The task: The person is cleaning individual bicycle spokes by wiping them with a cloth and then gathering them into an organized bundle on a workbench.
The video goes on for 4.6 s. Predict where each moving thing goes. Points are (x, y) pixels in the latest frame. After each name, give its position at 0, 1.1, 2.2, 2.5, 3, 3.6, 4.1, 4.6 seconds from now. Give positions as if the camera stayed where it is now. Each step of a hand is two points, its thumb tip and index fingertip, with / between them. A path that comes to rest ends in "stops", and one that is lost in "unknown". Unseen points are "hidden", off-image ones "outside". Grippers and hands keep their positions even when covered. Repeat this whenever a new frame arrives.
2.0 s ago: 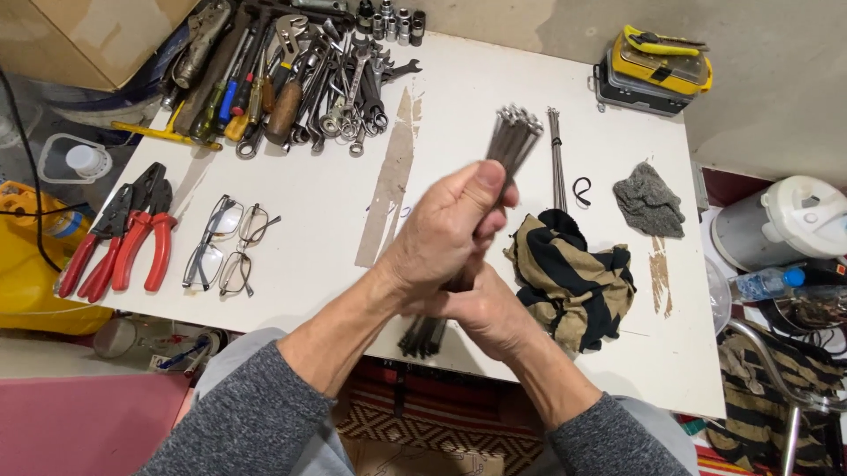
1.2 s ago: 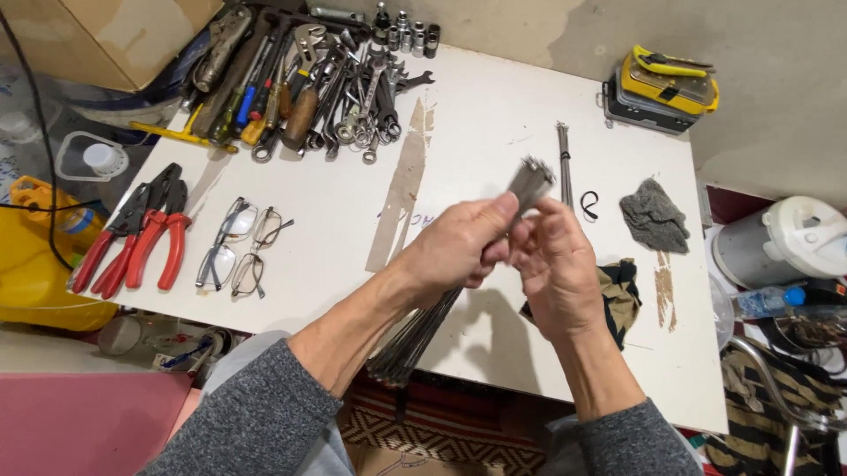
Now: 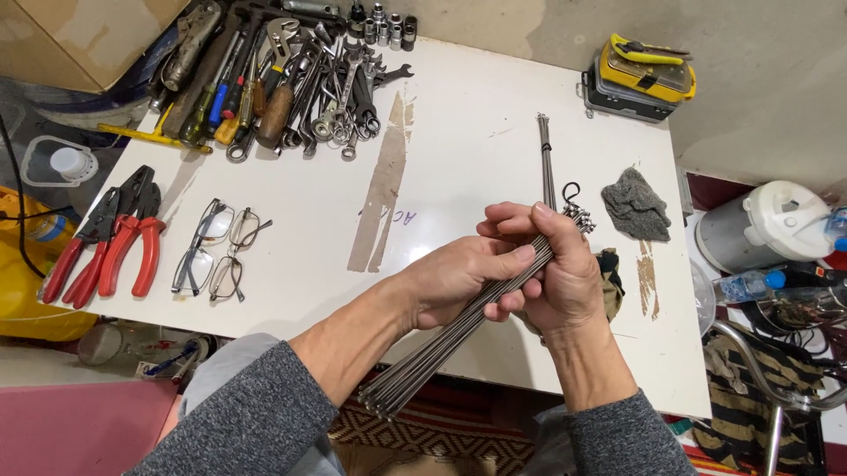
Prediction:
thick bundle of metal bicycle spokes: (479, 308) (450, 267) (444, 255) (445, 264) (450, 269) (448, 257) (434, 251) (432, 253)
black rubber band: (570, 194) (570, 194) (561, 170) (494, 238) (513, 251) (511, 237) (500, 235) (506, 249)
left hand: (536, 245)/(535, 271) (493, 215)/(496, 255) (477, 185)/(493, 211) (493, 190)/(496, 228) (522, 229)/(491, 254) (511, 222)/(499, 234) (495, 214)/(486, 227) (496, 216)/(483, 230)
right hand: (541, 204)/(501, 227) (572, 197)/(582, 186) (563, 174)/(565, 172) (493, 252)/(488, 245) (497, 240)/(497, 240) (530, 239)/(527, 243) (530, 237)/(523, 240) (516, 246)/(493, 238)

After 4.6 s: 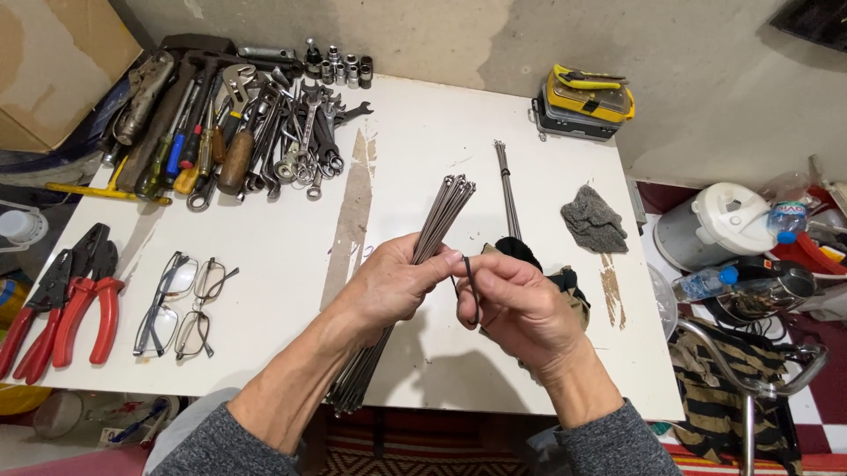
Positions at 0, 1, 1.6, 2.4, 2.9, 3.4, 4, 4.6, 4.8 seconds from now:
thick bundle of metal bicycle spokes: (401, 291) (392, 303) (394, 275) (405, 274) (370, 274) (377, 276) (395, 260) (409, 260) (416, 265)
black rubber band: (470, 284) (472, 275) (472, 265) (517, 240) (476, 268) (469, 244) (439, 249) (481, 236) (493, 238)
left hand: (459, 250)/(448, 264) (467, 286)/(432, 318) (444, 221)/(435, 293) (466, 252)/(419, 292) (465, 283)/(404, 292) (452, 232)/(411, 285) (431, 213)/(416, 275) (446, 218)/(424, 275) (456, 223)/(433, 277)
right hand: (481, 276)/(459, 270) (470, 294)/(463, 243) (474, 296)/(480, 301) (543, 243)/(527, 238) (499, 273)/(488, 258) (473, 268)/(466, 237) (442, 278)/(429, 265) (525, 248)/(526, 227) (541, 241)/(545, 221)

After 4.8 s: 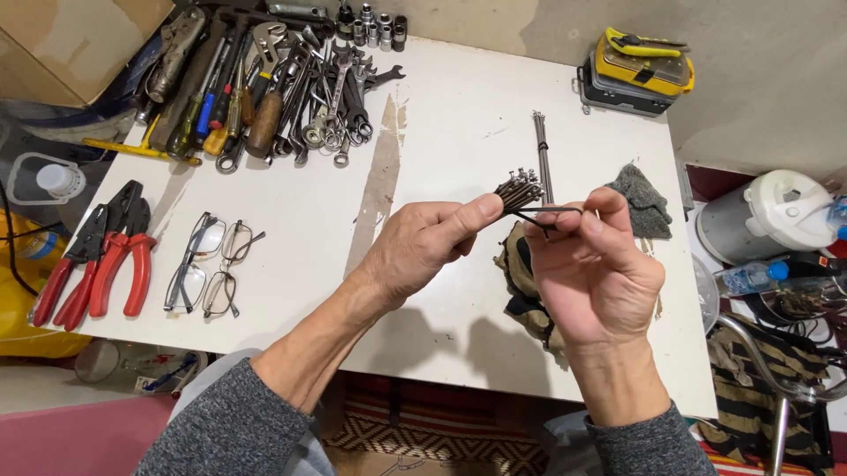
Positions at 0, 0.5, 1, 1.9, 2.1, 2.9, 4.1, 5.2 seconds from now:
thick bundle of metal bicycle spokes: (447, 238) (446, 245) (438, 238) (453, 241) (429, 239) (398, 229) (445, 236) (415, 236)
black rubber band: (533, 214) (532, 223) (534, 237) (514, 215) (508, 215) (496, 223) (510, 219) (518, 242)
left hand: (494, 195)/(465, 252) (509, 214)/(469, 258) (524, 258)/(466, 249) (493, 215)/(490, 246) (495, 218)/(480, 221) (474, 223)/(467, 219) (497, 209)/(473, 248) (511, 259)/(457, 245)
right hand: (587, 220)/(594, 198) (572, 213)/(574, 188) (580, 219)/(584, 196) (525, 233)/(528, 222) (519, 239)/(516, 233) (479, 260)/(470, 253) (532, 252)/(539, 241) (584, 236)/(581, 190)

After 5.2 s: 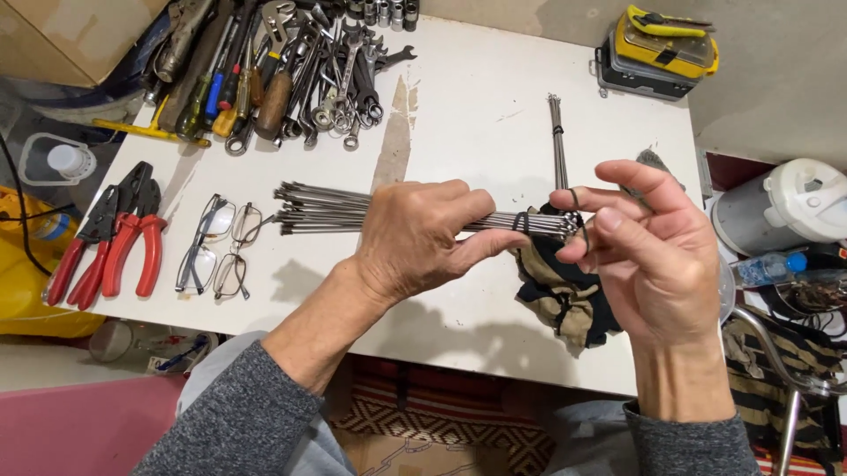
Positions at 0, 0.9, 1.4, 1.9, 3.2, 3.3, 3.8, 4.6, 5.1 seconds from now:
thick bundle of metal bicycle spokes: (426, 217) (459, 224) (473, 256) (477, 257) (436, 235) (438, 232) (426, 223) (442, 237) (454, 247)
black rubber band: (532, 223) (512, 197) (527, 211) (530, 212) (405, 131) (406, 130) (387, 131) (398, 133) (416, 139)
left hand: (524, 241)/(469, 227) (499, 196)/(494, 239) (518, 203)/(505, 263) (519, 189)/(516, 262) (379, 121)/(425, 140) (382, 119)/(423, 137) (352, 103)/(404, 116) (375, 110)/(416, 103) (397, 120)/(438, 126)
right hand: (601, 218)/(599, 170) (557, 215)/(550, 205) (528, 225)/(518, 206) (508, 233)/(503, 219) (438, 268)/(427, 298) (447, 266)/(431, 296) (433, 288)/(432, 261) (452, 278)/(415, 274) (453, 274)/(427, 284)

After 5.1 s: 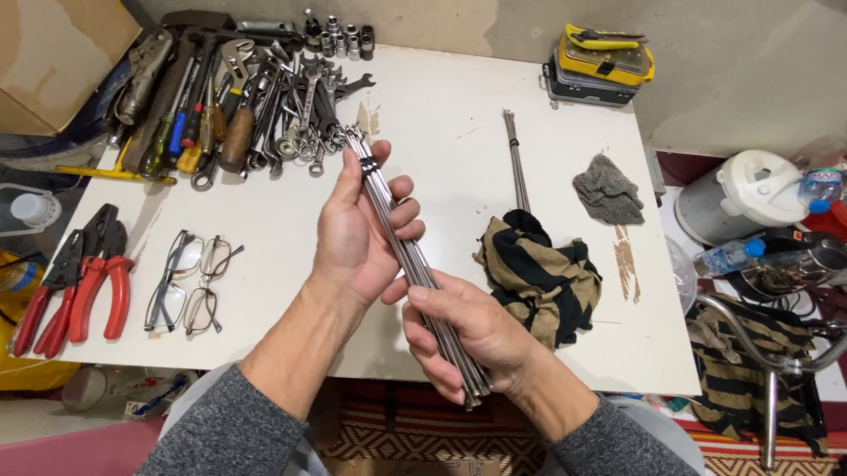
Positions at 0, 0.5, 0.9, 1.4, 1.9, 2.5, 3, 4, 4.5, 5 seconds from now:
thick bundle of metal bicycle spokes: (412, 262) (387, 243) (384, 257) (364, 255) (342, 235) (352, 231) (357, 235) (499, 174) (560, 190) (525, 184)
black rubber band: (368, 164) (340, 155) (332, 168) (314, 162) hidden hidden hidden (461, 104) (529, 130) (489, 129)
left hand: (348, 147)/(387, 151) (317, 139)/(355, 135) (303, 142)/(344, 159) (299, 132)/(328, 137) (235, 145)/(269, 155) (261, 139)/(281, 146) (265, 130)/(310, 148) (393, 163)/(388, 166) (418, 180)/(423, 190) (421, 184)/(430, 194)
right hand: (411, 288)/(388, 300) (392, 304)/(401, 306) (387, 334)/(378, 314) (379, 326)/(372, 305) (398, 300)/(406, 260) (400, 292)/(412, 253) (379, 307)/(394, 280) (493, 217)/(506, 221) (562, 209)/(580, 197) (507, 204)/(536, 206)

